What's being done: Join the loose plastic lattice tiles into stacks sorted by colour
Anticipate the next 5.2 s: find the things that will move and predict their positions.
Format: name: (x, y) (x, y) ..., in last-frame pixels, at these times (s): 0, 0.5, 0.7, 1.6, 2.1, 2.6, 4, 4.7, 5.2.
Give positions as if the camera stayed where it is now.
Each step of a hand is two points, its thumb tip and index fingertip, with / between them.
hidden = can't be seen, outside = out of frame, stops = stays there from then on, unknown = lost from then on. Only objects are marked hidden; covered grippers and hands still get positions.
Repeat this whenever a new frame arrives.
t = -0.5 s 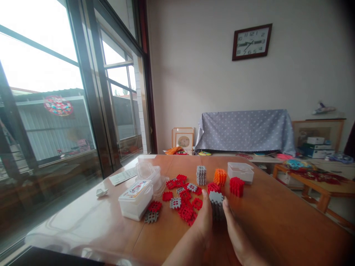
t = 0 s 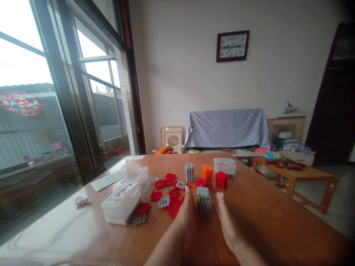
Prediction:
stack of grey lattice tiles: (204, 200) (203, 200) (203, 200) (203, 200) (203, 200) (204, 200) (238, 188) stops
left hand: (188, 187)/(199, 187) (200, 214)/(193, 188) (200, 216)/(191, 184) (201, 216)/(194, 184) (201, 216)/(195, 184) (202, 215)/(198, 183) (240, 201)/(238, 181) (236, 199)/(237, 184) (236, 200)/(237, 185)

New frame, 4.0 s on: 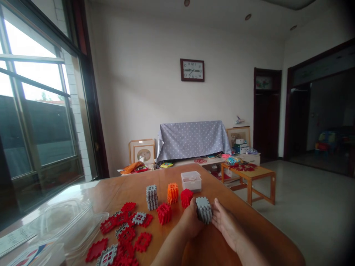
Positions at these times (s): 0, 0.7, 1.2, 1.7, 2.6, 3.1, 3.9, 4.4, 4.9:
left hand: (206, 226)/(203, 200) (202, 225)/(202, 204) (203, 225)/(202, 206) (200, 233)/(195, 206) outside/(124, 248) (103, 256)/(107, 243) (127, 217)/(130, 211) (121, 241)/(124, 226) (120, 237)/(123, 232)
right hand: (215, 198)/(209, 202) (213, 199)/(207, 202) (215, 201)/(210, 202) (220, 204)/(217, 205) (164, 236)/(164, 235) (134, 244)/(131, 248) (167, 198)/(168, 200) (162, 203)/(163, 205) (161, 204)/(162, 205)

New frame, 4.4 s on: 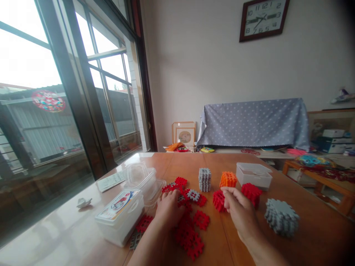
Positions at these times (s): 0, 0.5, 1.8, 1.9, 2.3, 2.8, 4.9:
red lattice tile: hidden (182, 201) (204, 199) (205, 200) (214, 195) (222, 195) (221, 194)
left hand: (181, 208)/(181, 196) (180, 205)/(182, 202) (201, 199)/(198, 196) (200, 198)/(198, 196) (200, 194)/(197, 193) (199, 195)/(197, 196) unknown
right hand: (225, 189)/(222, 191) (225, 191)/(222, 191) (213, 199)/(210, 193) (211, 204)/(209, 189) (214, 201)/(214, 185) (219, 200)/(221, 184) (227, 186)/(219, 191)

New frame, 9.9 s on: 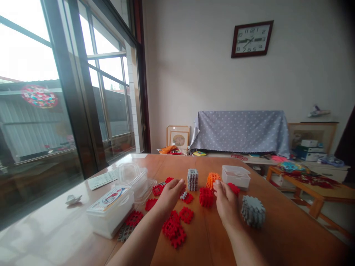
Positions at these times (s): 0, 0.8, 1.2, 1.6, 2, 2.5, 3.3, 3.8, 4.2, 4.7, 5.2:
red lattice tile: (186, 215) (189, 212) (191, 210) (188, 198) (187, 193) (189, 194) (190, 191) (210, 185) (207, 191) hidden hidden
left hand: (186, 180)/(188, 186) (186, 215)/(183, 213) (184, 206)/(186, 203) (183, 196)/(182, 190) (184, 194)/(182, 188) (184, 191)/(181, 195) (186, 194)/(183, 195) (179, 187)/(177, 190) (179, 188)/(175, 191) (173, 189)/(171, 190) (177, 191)/(174, 193)

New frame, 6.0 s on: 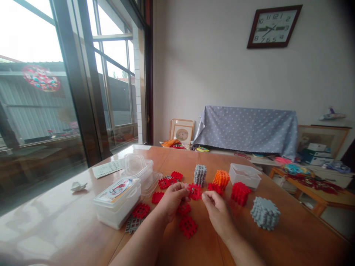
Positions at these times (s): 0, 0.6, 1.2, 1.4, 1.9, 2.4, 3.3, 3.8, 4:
red lattice tile: (194, 192) (198, 190) (219, 184) (217, 186) (215, 187) hidden hidden hidden hidden
red lattice tile: (189, 227) (189, 227) (189, 227) (189, 227) (189, 227) (183, 226) (195, 196) (190, 197) (190, 197)
left hand: (191, 192)/(189, 191) (196, 194)/(190, 194) (189, 186)/(188, 188) (189, 185)/(187, 188) (188, 185)/(185, 188) (184, 187)/(180, 186) (197, 199)/(193, 197) (193, 192)/(188, 190) (193, 190)/(189, 190)
right hand: (204, 195)/(203, 199) (197, 199)/(206, 192) (219, 187)/(226, 191) (217, 189)/(225, 192) (216, 189)/(225, 191) (187, 226)/(192, 213) (198, 203)/(201, 193) (201, 203)/(199, 195) (200, 204)/(199, 199)

